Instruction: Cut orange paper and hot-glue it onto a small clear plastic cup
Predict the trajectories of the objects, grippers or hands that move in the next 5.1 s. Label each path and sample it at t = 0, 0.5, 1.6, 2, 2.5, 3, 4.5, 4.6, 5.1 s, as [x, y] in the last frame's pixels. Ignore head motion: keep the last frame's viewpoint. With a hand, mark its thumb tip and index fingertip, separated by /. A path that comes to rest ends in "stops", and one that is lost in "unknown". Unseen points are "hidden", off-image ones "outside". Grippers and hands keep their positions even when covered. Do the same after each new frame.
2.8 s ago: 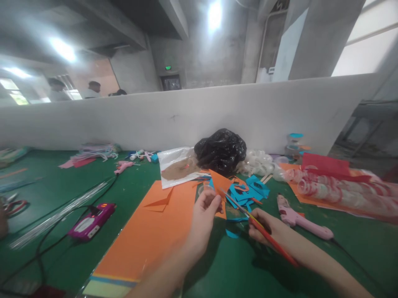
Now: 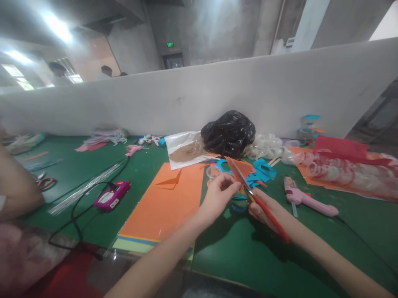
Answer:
orange paper piece: [240, 171] [242, 172] [240, 174] [245, 181] [245, 187] [246, 192] [252, 183] [249, 183] [246, 183]
red and yellow scissors: hidden [254, 197] [264, 185] [270, 182] [280, 173] [263, 180] [264, 205] stops
narrow orange paper strip: hidden hidden [248, 192] [253, 192] [260, 192] [270, 235] stops
blue paper scrap: hidden hidden hidden hidden hidden [250, 205] [244, 208] [243, 209] [242, 217]
left hand: [243, 181]/[234, 188] [246, 185]/[236, 190] [248, 185]/[238, 191] [253, 192]/[245, 195] [244, 196]/[251, 193] [241, 188]/[241, 190] [243, 189]/[244, 183] [239, 187]/[241, 181] [234, 186]/[234, 178]

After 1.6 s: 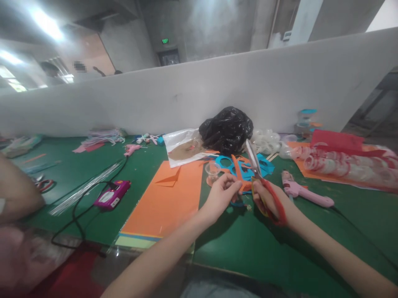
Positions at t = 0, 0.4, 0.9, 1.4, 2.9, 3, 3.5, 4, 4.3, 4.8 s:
orange paper piece: [238, 170] [243, 176] [243, 182] [244, 187] [250, 178] [247, 178] [244, 178] [244, 181] [244, 182] [245, 186]
red and yellow scissors: [261, 179] [267, 175] [276, 167] [260, 174] [261, 198] stops
narrow orange paper strip: [246, 187] [251, 187] [258, 186] [268, 227] stops
blue paper scrap: hidden hidden hidden [249, 199] [242, 202] [241, 203] [240, 209] stops
left hand: [246, 180]/[237, 186] [251, 187]/[243, 190] [242, 191]/[249, 188] [240, 183]/[240, 185] [242, 184]/[242, 178] [238, 182]/[240, 176] [233, 181]/[233, 174] [241, 178]/[239, 184] [239, 175]/[231, 188] [238, 175]/[230, 185]
right hand: [248, 182]/[253, 193] [244, 186]/[251, 188] [259, 168]/[265, 176] [257, 176]/[259, 178] [250, 179]/[264, 190] [249, 181]/[262, 191] [249, 183]/[245, 183] [249, 182]/[255, 193] [248, 185]/[257, 195] [245, 197]/[249, 204]

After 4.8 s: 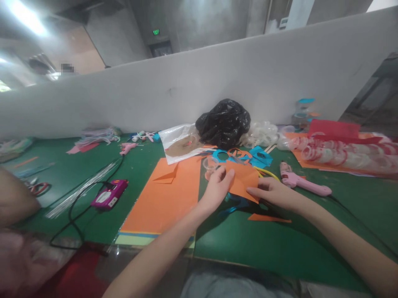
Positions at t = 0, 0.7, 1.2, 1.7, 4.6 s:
orange paper piece: [243, 180] [242, 171] [237, 181] [235, 196] [226, 191]
pink hot glue gun: [299, 181] [299, 181] [299, 181] [299, 181] [292, 150]
left hand: [236, 169]/[228, 179] [234, 171]/[232, 172] [228, 168]/[228, 171] [233, 179]/[231, 175] [215, 167]/[214, 159]
right hand: [243, 190]/[248, 197] [251, 172]/[262, 183] [246, 186]/[246, 193] [239, 189]/[247, 195] [266, 158]/[265, 166]

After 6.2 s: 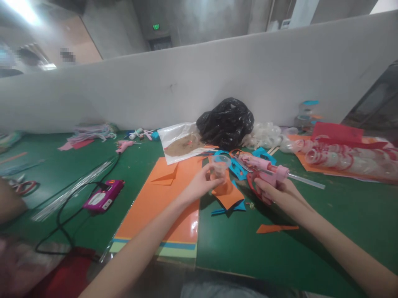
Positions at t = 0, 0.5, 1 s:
right hand: [251, 179]/[249, 179] [250, 181]/[255, 193] [248, 181]/[259, 196]

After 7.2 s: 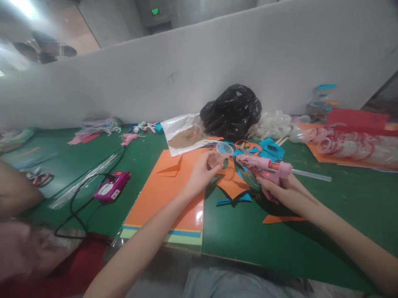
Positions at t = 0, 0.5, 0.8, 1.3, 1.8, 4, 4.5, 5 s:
pink hot glue gun: [268, 166] [268, 166] [271, 164] [276, 160] [273, 163] [280, 158] [283, 156] [301, 161]
small clear plastic cup: [223, 154] [222, 153] [221, 153] [233, 161] [233, 163] [223, 158] [217, 161] [218, 160]
left hand: [221, 165]/[219, 156] [221, 164]/[218, 155] [220, 163]/[218, 154] [229, 172]/[231, 158] [229, 173]/[232, 159] [226, 168]/[226, 158] [223, 170]/[220, 165] [214, 178]/[210, 176]
right hand: [252, 180]/[251, 183] [253, 178]/[251, 185] [256, 175]/[260, 185] [259, 172]/[266, 184] [258, 174]/[270, 191] [263, 168]/[264, 177] [274, 163]/[281, 163] [301, 168]/[304, 163]

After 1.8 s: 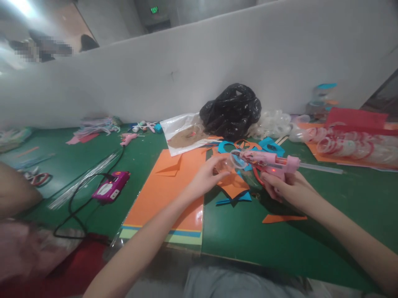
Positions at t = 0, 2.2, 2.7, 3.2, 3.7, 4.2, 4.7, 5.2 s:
orange paper piece: [234, 185] [234, 185] [234, 185] [234, 185] [233, 167] [228, 155] [225, 137] [218, 142]
pink hot glue gun: [273, 162] [280, 158] [283, 156] [300, 160] [306, 166] [312, 169] stops
small clear plastic cup: [233, 162] [223, 158] [216, 160] stops
left hand: [229, 173]/[232, 158] [226, 167]/[226, 157] [222, 170]/[219, 164] [214, 178]/[210, 175] [223, 173]/[225, 176] [219, 156]/[218, 160] [213, 129]/[211, 130] [205, 133]/[204, 137]
right hand: [257, 173]/[270, 190] [262, 167]/[264, 177] [273, 163]/[280, 163] [301, 167]/[304, 162] [311, 170]/[310, 164] unknown

